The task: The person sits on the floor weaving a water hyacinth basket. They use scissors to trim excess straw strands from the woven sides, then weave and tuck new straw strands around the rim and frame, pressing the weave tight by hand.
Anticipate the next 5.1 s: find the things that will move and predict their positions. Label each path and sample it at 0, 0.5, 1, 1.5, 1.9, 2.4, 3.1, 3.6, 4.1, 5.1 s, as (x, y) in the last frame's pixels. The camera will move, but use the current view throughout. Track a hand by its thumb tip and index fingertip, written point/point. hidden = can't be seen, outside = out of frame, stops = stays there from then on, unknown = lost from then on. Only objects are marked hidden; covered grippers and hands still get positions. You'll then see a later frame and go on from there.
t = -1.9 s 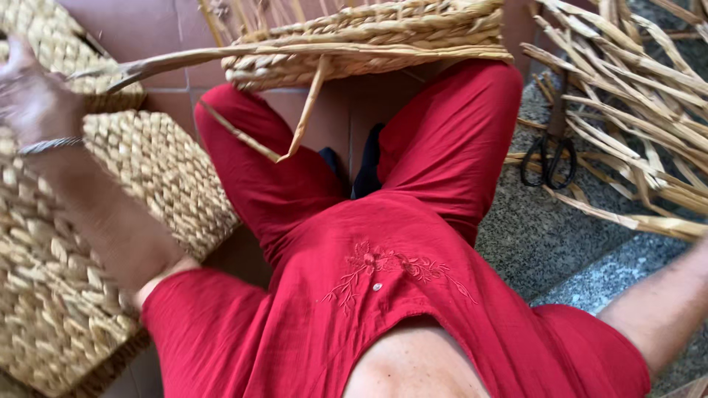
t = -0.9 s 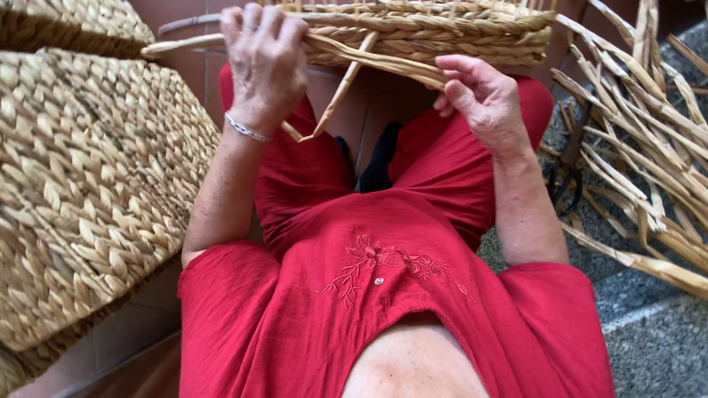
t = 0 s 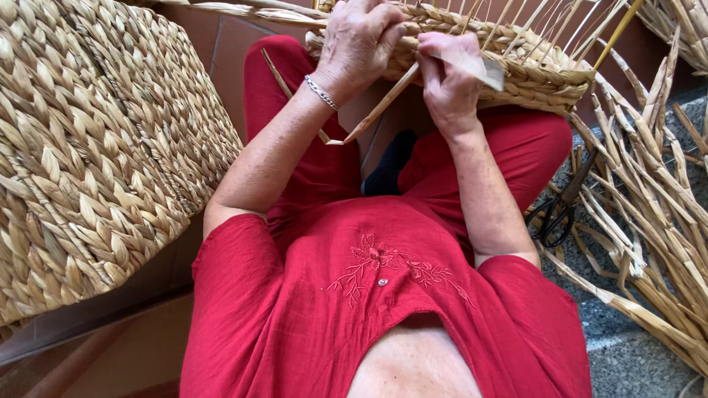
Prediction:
long dried straw strand: (304, 19) (312, 30) (316, 32) (276, 41) (284, 42) (277, 73) (294, 99) (284, 92) (277, 23) (302, 31)
left hand: (403, 27)/(398, 18) (416, 47)/(411, 32) (408, 63)/(409, 41) (362, 30)/(370, 23) (400, 10)/(394, 8) (395, 52)/(391, 45) (346, 60)/(338, 63) (342, 88)/(344, 66) (366, 30)/(369, 17) (399, 54)/(404, 50)
right hand: (418, 47)/(424, 45) (419, 59)/(427, 58) (424, 34)/(437, 27) (417, 44)/(408, 32) (419, 41)/(415, 29) (411, 28)/(408, 26) (401, 24)/(411, 30) (395, 24)/(398, 13) (401, 36)/(395, 27) (398, 24)/(397, 18)

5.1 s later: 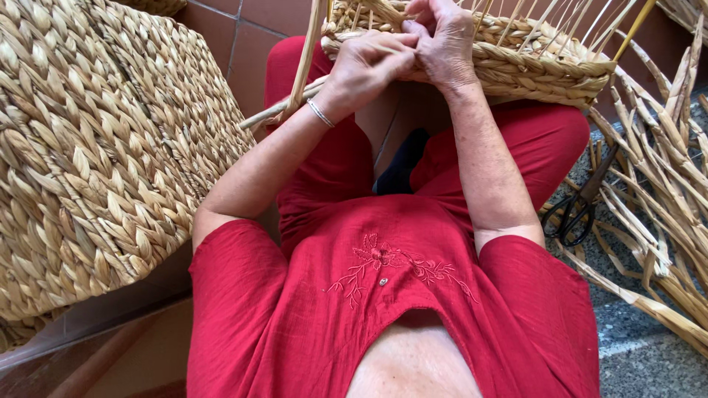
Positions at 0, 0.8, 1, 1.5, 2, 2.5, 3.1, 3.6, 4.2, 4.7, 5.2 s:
partly woven water hyacinth basket: (471, 50) (474, 49) (477, 49) (479, 49) (479, 46) (482, 43) (483, 48) (486, 43) (488, 44) (485, 47) (486, 51)
long dried straw strand: (313, 33) (299, 68) (291, 29) (274, 22) (272, 29) (271, 56) (318, 94) (311, 102) (323, 95) (315, 92) (317, 83)
left hand: (408, 52)/(414, 48) (329, 60)/(328, 65) (294, 29)/(293, 29) (354, 79)/(335, 50) unknown
right hand: (409, 23)/(407, 17) (403, 11)/(408, 26) (400, 12)/(410, 25) (399, 14)/outside (392, 30)/(391, 18) (401, 22)/(398, 17) (390, 25)/(391, 18) (396, 16)/(395, 10) (403, 13)/(403, 8) (391, 18)/(395, 15) (391, 13)/outside

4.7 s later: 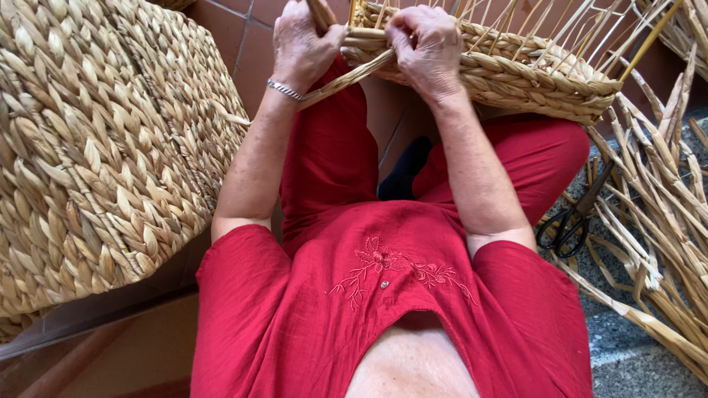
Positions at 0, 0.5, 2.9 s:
long dried straw strand: (315, 96) (318, 87) (300, 87)
left hand: (336, 26)/(327, 25) (331, 68)/(304, 70) (336, 26)/(321, 15)
right hand: (393, 29)/(397, 26) (393, 24)/(407, 5) (387, 11)/outside

